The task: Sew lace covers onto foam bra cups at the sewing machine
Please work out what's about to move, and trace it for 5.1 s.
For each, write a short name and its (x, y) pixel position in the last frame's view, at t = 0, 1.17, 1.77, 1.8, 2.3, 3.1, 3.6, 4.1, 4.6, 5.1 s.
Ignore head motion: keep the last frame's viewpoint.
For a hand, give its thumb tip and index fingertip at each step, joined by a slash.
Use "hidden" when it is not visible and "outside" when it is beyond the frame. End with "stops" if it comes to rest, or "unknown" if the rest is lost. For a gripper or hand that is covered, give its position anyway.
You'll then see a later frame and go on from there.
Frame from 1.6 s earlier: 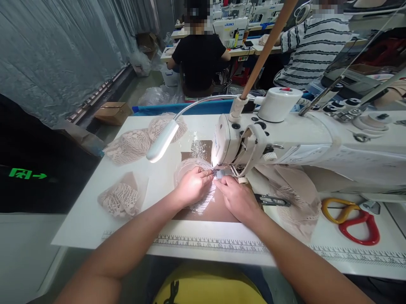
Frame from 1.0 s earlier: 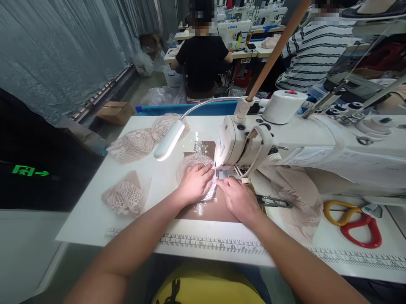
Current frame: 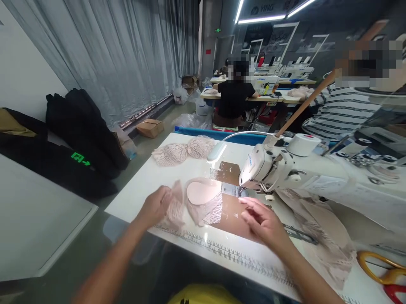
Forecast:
pink foam bra cup with lace cover: (204, 201) (181, 190) (180, 185) stops
pink foam bra cup with lace cover: (174, 205) (272, 232) (229, 235) (236, 252) (238, 244) (231, 234) (237, 226) (231, 231) (231, 234) (236, 243)
left hand: (170, 194)/(171, 196) (198, 222)/(202, 201) (224, 247)/(235, 231) (232, 262)/(245, 233) (224, 243)/(230, 236) (209, 204)/(221, 205) (232, 259)/(238, 244) (210, 207)/(221, 205) (222, 233)/(225, 214) (237, 258)/(243, 239)
right hand: (242, 212)/(236, 202) (279, 274)/(279, 275) (246, 231)/(247, 235) (240, 231)/(240, 234) (246, 232)/(244, 229) (259, 221)/(253, 221) (258, 225)/(252, 228) (244, 233)/(237, 230) (245, 234)/(246, 234) (244, 230)/(245, 231)

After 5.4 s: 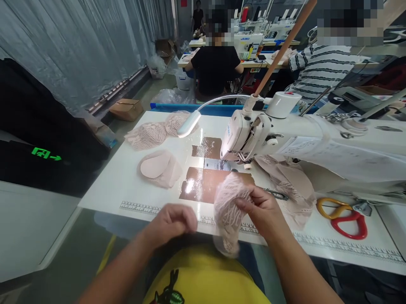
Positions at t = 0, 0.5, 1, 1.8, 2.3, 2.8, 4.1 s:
pink foam bra cup with lace cover: (230, 211) (210, 227) (210, 225) (213, 215) (202, 174) (204, 180) (203, 166)
left hand: (194, 228)/(196, 234) (206, 224)/(203, 222) (205, 206)/(205, 215) (202, 185)/(200, 191) (215, 179)/(217, 182) unknown
right hand: (235, 199)/(235, 196) (211, 210)/(215, 220) (211, 204)/(216, 207) (228, 191)/(227, 193) (238, 179)/(231, 179) (232, 183)/(224, 183) (234, 180)/(222, 174)

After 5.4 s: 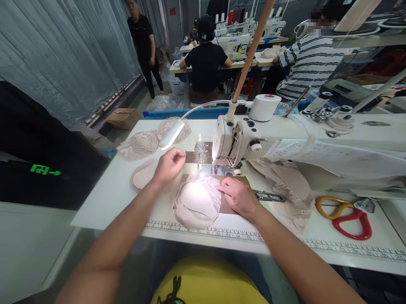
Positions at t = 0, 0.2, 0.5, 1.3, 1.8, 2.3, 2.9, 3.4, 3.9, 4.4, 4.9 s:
pink foam bra cup with lace cover: (197, 200) (203, 203) (204, 207) (200, 193) (195, 190) (197, 191) (197, 189) (196, 189) (195, 188) (193, 173) (193, 170)
left hand: (187, 162)/(187, 161) (206, 188)/(210, 187) (213, 191)/(217, 187) (205, 184)/(214, 178) (208, 191)/(207, 194) (205, 192)/(206, 195) (207, 198)/(216, 198) (207, 197)/(218, 193) (206, 193)/(216, 185) (205, 181)/(214, 173) (205, 180)/(215, 178)
right hand: (228, 189)/(216, 189) (230, 189)/(222, 194) (228, 187)/(218, 185) (230, 188)/(217, 183) (232, 185)/(221, 181) (228, 203)/(217, 202) (230, 206)/(217, 202) (229, 200)/(219, 197) (229, 199)/(221, 199) (223, 187)/(218, 189) (225, 185)/(216, 181)

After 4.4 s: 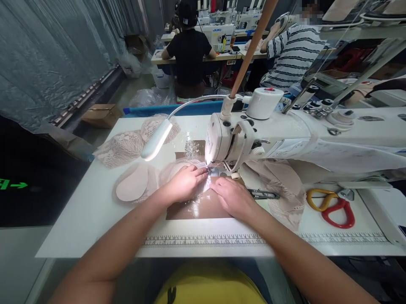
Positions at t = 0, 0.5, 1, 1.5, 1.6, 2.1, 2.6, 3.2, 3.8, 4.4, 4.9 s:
pink foam bra cup with lace cover: (185, 177) (185, 173) (184, 170) (192, 197) (195, 199) (191, 196) (191, 196) (190, 193) stops
left hand: (198, 184)/(208, 175) (199, 184)/(209, 180) (198, 178)/(208, 171) (199, 185)/(198, 183) (198, 187)/(197, 187) (196, 189)/(204, 185) (200, 193)/(209, 180) (175, 176)/(171, 184) (190, 187)/(193, 179) (187, 187)/(194, 173) (187, 188)/(192, 171)
right hand: (218, 190)/(212, 192) (220, 187)/(210, 183) (219, 184)/(208, 180) (221, 183)/(210, 180) (222, 183)/(211, 180) (223, 183)/(212, 179) (218, 184)/(209, 181) (210, 201)/(206, 199) (220, 192)/(211, 193) (221, 189)/(208, 187) (224, 189)/(213, 191)

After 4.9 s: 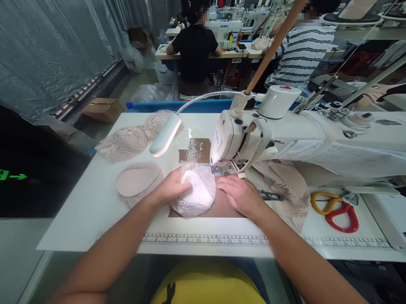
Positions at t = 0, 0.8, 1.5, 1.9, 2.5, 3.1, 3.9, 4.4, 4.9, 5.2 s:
pink foam bra cup with lace cover: (194, 190) (193, 187) (194, 185) (194, 182) (193, 175) (192, 175) stops
left hand: (191, 185)/(196, 169) (209, 187)/(212, 182) (209, 185)/(213, 178) (207, 183)/(213, 177) (208, 180)/(213, 173) (208, 185)/(212, 182) (210, 185)/(212, 179) (209, 186)/(213, 180) (208, 185)/(211, 179) (208, 187)/(212, 184)
right hand: (228, 188)/(216, 190) (218, 193)/(213, 193) (222, 183)/(214, 179) (221, 183)/(213, 178) (221, 183)/(212, 177) (221, 186)/(210, 183) (222, 183)/(213, 178) (222, 186)/(212, 185) (225, 183)/(214, 177) (222, 187)/(211, 185)

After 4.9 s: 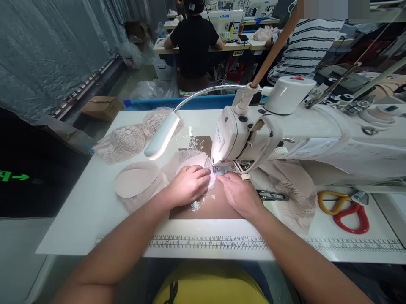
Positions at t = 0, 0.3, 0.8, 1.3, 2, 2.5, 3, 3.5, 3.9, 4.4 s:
pink foam bra cup with lace cover: (140, 185) (140, 185) (140, 185) (140, 185) (140, 185) (133, 192) (204, 216) (201, 211) (203, 208) (199, 201)
pink foam bra cup with lace cover: (190, 173) (190, 173) (189, 172) (189, 164) (179, 159) (174, 155) stops
left hand: (209, 186)/(212, 180) (210, 189)/(213, 185) (210, 185)/(214, 182) (206, 177)/(211, 169) (189, 164)/(192, 154) (127, 186)/(124, 187) (198, 194)/(208, 177) (205, 186)/(208, 183) (212, 193)/(214, 179) (207, 190)/(214, 172)
right hand: (227, 183)/(216, 177) (223, 188)/(213, 186) (225, 185)/(215, 182) (227, 184)/(214, 178) (226, 184)/(215, 180) (226, 185)/(216, 180) (222, 196)/(218, 200) (218, 197)/(220, 202) (218, 191)/(214, 180) (220, 186)/(215, 182)

